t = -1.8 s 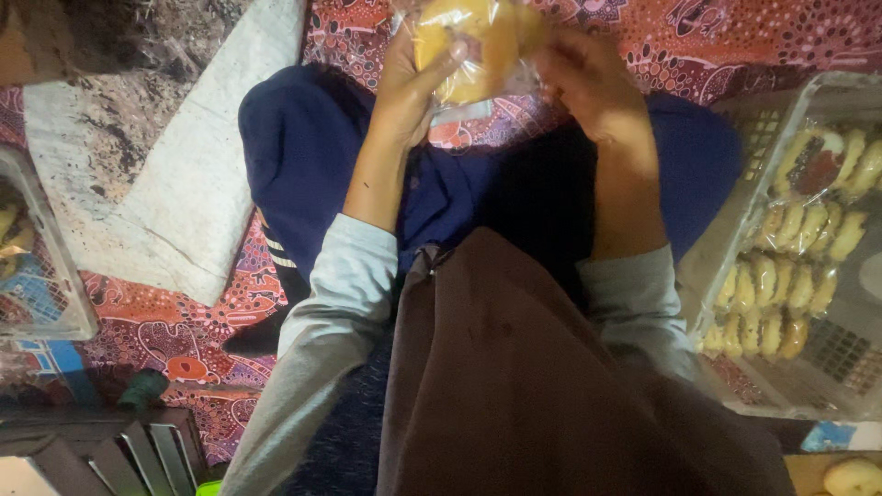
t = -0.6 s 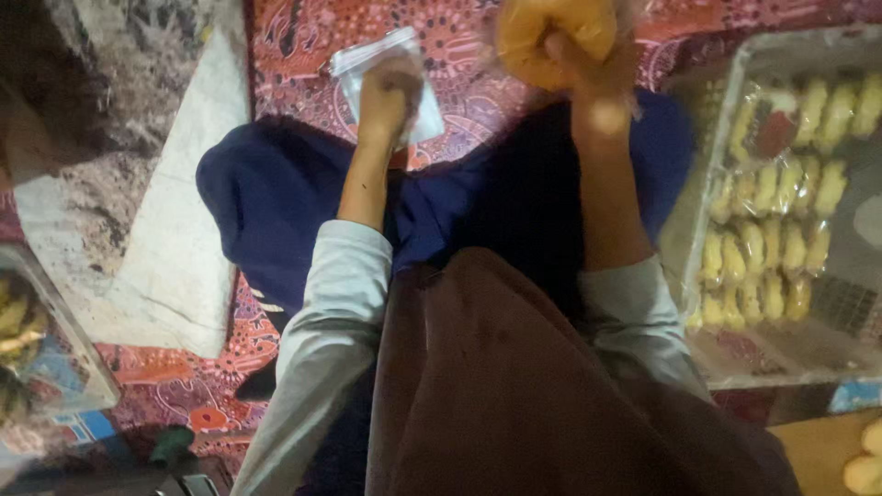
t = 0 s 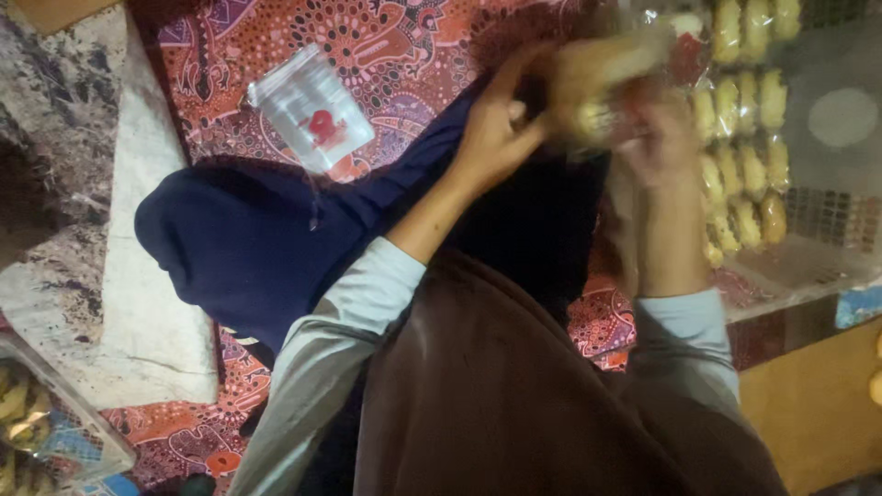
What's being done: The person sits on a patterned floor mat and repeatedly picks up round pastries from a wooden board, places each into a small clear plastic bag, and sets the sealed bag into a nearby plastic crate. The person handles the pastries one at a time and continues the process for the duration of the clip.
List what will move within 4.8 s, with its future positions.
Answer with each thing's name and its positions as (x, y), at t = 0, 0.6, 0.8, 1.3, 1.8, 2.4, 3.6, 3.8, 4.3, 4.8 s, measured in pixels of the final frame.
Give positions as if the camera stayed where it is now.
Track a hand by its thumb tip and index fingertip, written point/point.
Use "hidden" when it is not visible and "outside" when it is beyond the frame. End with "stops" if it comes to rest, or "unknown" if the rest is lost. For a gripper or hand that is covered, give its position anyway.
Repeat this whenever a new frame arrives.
bagged donuts with red label: (599, 85) (714, 41) (696, 15) stops
sprinkled donut: hidden hidden hidden hidden hidden hidden (214, 6) (208, 156) (197, 326) (190, 293)
small clear plastic bag: hidden hidden hidden (270, 91) (248, 91) outside (244, 6) (225, 146) (211, 300) (204, 276)
left hand: (538, 112)/(537, 73) (282, 108)/(276, 102) (279, 110)/(282, 106) (257, 82)/(253, 70) (207, 82)/(116, 29) outside (242, 47)/(194, 23) (316, 218)/(248, 175) (171, 309)/(172, 292) (163, 315)/(161, 300)
right hand: (642, 103)/(634, 96) (656, 76)/(673, 45) (625, 149)/(634, 77) (568, 104)/(563, 76) (268, 81)/(252, 51) (285, 58)/outside (240, 52)/outside (259, 171)/(218, 105) (180, 323)/(156, 325) (233, 291)/(205, 259)

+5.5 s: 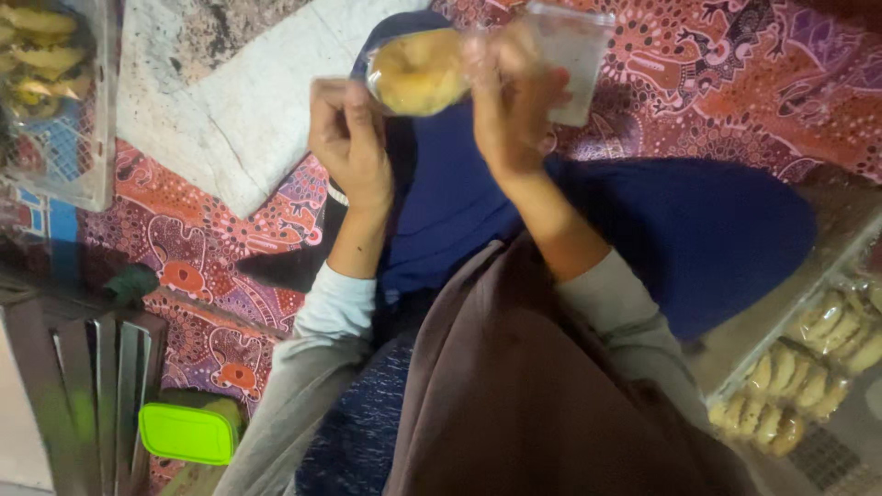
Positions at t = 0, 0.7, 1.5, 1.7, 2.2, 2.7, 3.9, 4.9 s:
sprinkled donut: (418, 72) (626, 85) (629, 96) stops
small clear plastic bag: (418, 72) (628, 86) (636, 94) (638, 96) stops
sprinkled donut: hidden hidden hidden hidden hidden outside outside (419, 189)
small clear plastic bag: hidden hidden outside outside outside outside outside (418, 186)
left hand: (357, 95)/(367, 117) (549, 46)/(555, 22) outside outside outside outside (610, 55)/(620, 23) (402, 152)/(402, 134)
right hand: (480, 63)/(484, 78) (670, 57)/(679, 48) outside outside outside outside outside (403, 153)/(388, 126)

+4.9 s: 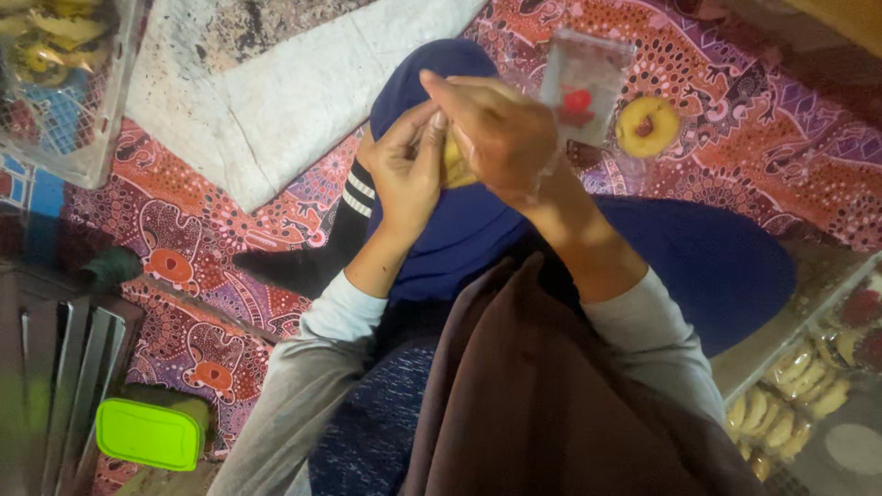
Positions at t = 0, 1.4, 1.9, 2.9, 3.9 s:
sprinkled donut: (459, 158) (502, 100) (694, 113) (484, 128) (507, 94)
small clear plastic bag: (459, 154) (504, 102) (682, 114) (486, 118) (502, 91)
left hand: (440, 119)/(442, 101) (466, 110)/(455, 132) (635, 103)/(636, 84) (455, 54)/(453, 42) (480, 102)/(471, 115)
right hand: (452, 115)/(444, 83) (604, 102)/(605, 110) (731, 111)/(709, 107) (501, 115)/(499, 88) (545, 97)/(540, 107)

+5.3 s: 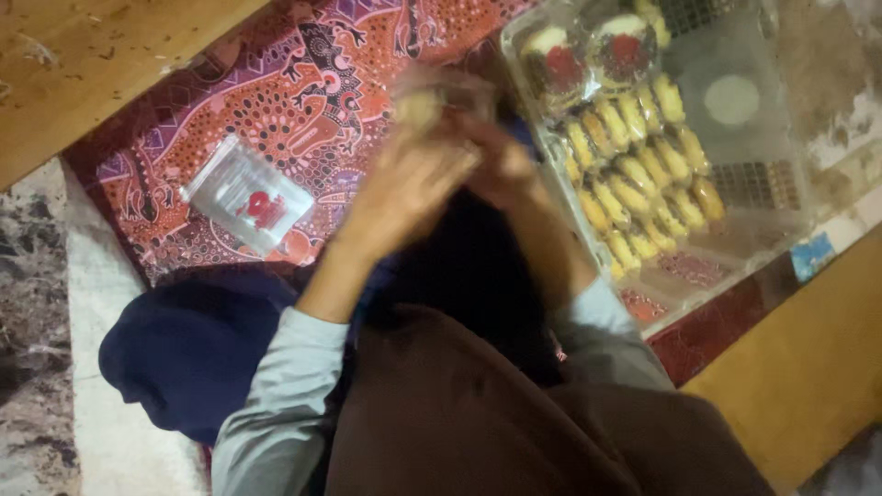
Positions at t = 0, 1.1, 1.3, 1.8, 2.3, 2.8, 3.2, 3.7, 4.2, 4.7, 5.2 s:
sprinkled donut: (441, 107) hidden hidden hidden (583, 13) stops
sprinkled donut: (425, 110) (625, 41) stops
sprinkled donut: hidden hidden hidden hidden hidden hidden hidden hidden hidden (1, 85) (6, 156)
small clear plastic bag: hidden hidden (192, 209) (192, 207) (95, 172) (64, 82) (43, 44) (24, 64) (19, 34) outside (8, 136)
left hand: (441, 180)/(461, 151) (216, 223)/(196, 209) (202, 229)/(144, 223) (150, 216)/(150, 214) (124, 185)/(112, 180) (40, 129)/(36, 63) (6, 70)/(65, 75) (9, 91)/(11, 61) outside outside outside
right hand: (489, 140)/(440, 104) (336, 126)/(337, 96) (204, 202)/(201, 189) (191, 196)/(192, 188) (144, 185)/(89, 161) (46, 114)/outside (82, 58)/(55, 58) (19, 78)/outside unknown

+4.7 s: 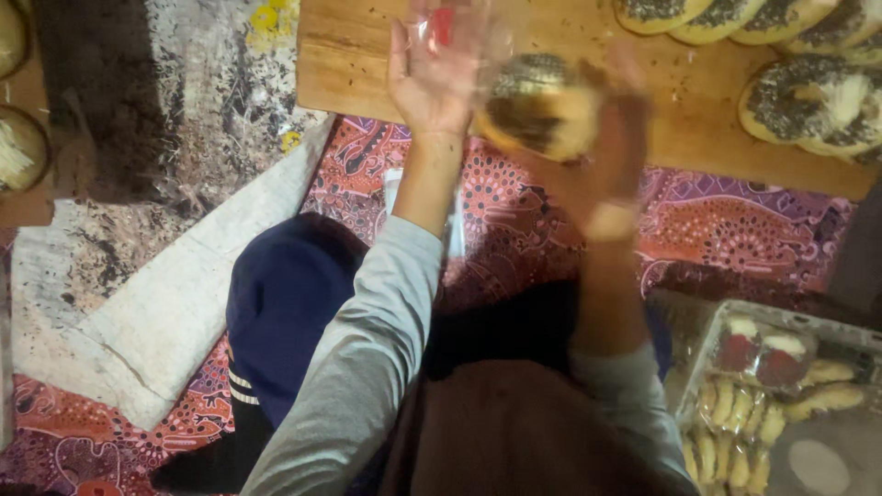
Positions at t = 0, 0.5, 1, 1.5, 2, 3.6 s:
sprinkled donut: (540, 106) (481, 139) (345, 248) (257, 409) (262, 407) (439, 321)
small clear plastic bag: (452, 34) (476, 117) (349, 250) (256, 403) (261, 401) (441, 323)
left hand: (393, 34)/(420, 8) (387, 68)/(420, 35) (393, 288)/(387, 270) (272, 333)/(279, 316) (274, 348)/(278, 328) (313, 317)/(316, 322)
right hand: (510, 148)/(605, 52) (461, 177)/(524, 123) (384, 267)/(393, 212) (272, 366)/(252, 362) (298, 348)/(268, 340) (392, 274)/(401, 275)

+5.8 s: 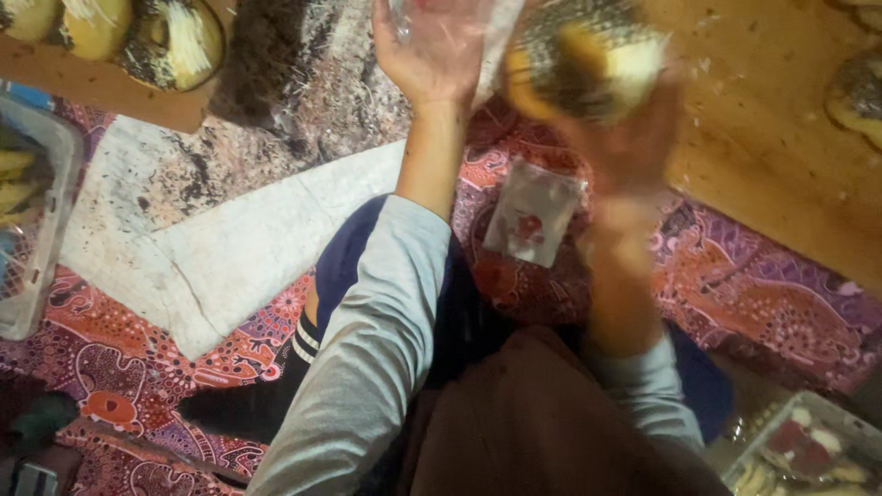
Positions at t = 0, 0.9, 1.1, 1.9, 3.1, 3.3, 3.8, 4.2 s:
sprinkled donut: (626, 363) (626, 363) (626, 363) (626, 363) (677, 371) (684, 372) outside outside
small clear plastic bag: (626, 365) (626, 365) (626, 365) (626, 365) (676, 370) (682, 370) (718, 494) outside
sprinkled donut: (584, 58) (426, 331) (409, 380) (419, 331) (747, 413) (745, 443) (698, 488) outside
small clear plastic bag: (438, 19) (426, 318) (411, 364) (420, 323) (746, 414) (745, 448) (698, 488) outside
left hand: (389, 8)/outside (391, 322)/(406, 310) (378, 322)/(391, 310) (373, 341)/(377, 302) (631, 301)/(656, 278) (660, 314)/(657, 321) (688, 439)/(665, 427) (580, 238)/(581, 227)
right hand: (542, 112)/(614, 42) (459, 328)/(456, 313) (420, 375)/(416, 362) (445, 336)/(437, 297) (755, 431)/(776, 413) (747, 466)/(773, 459) (711, 453)/(696, 416) outside

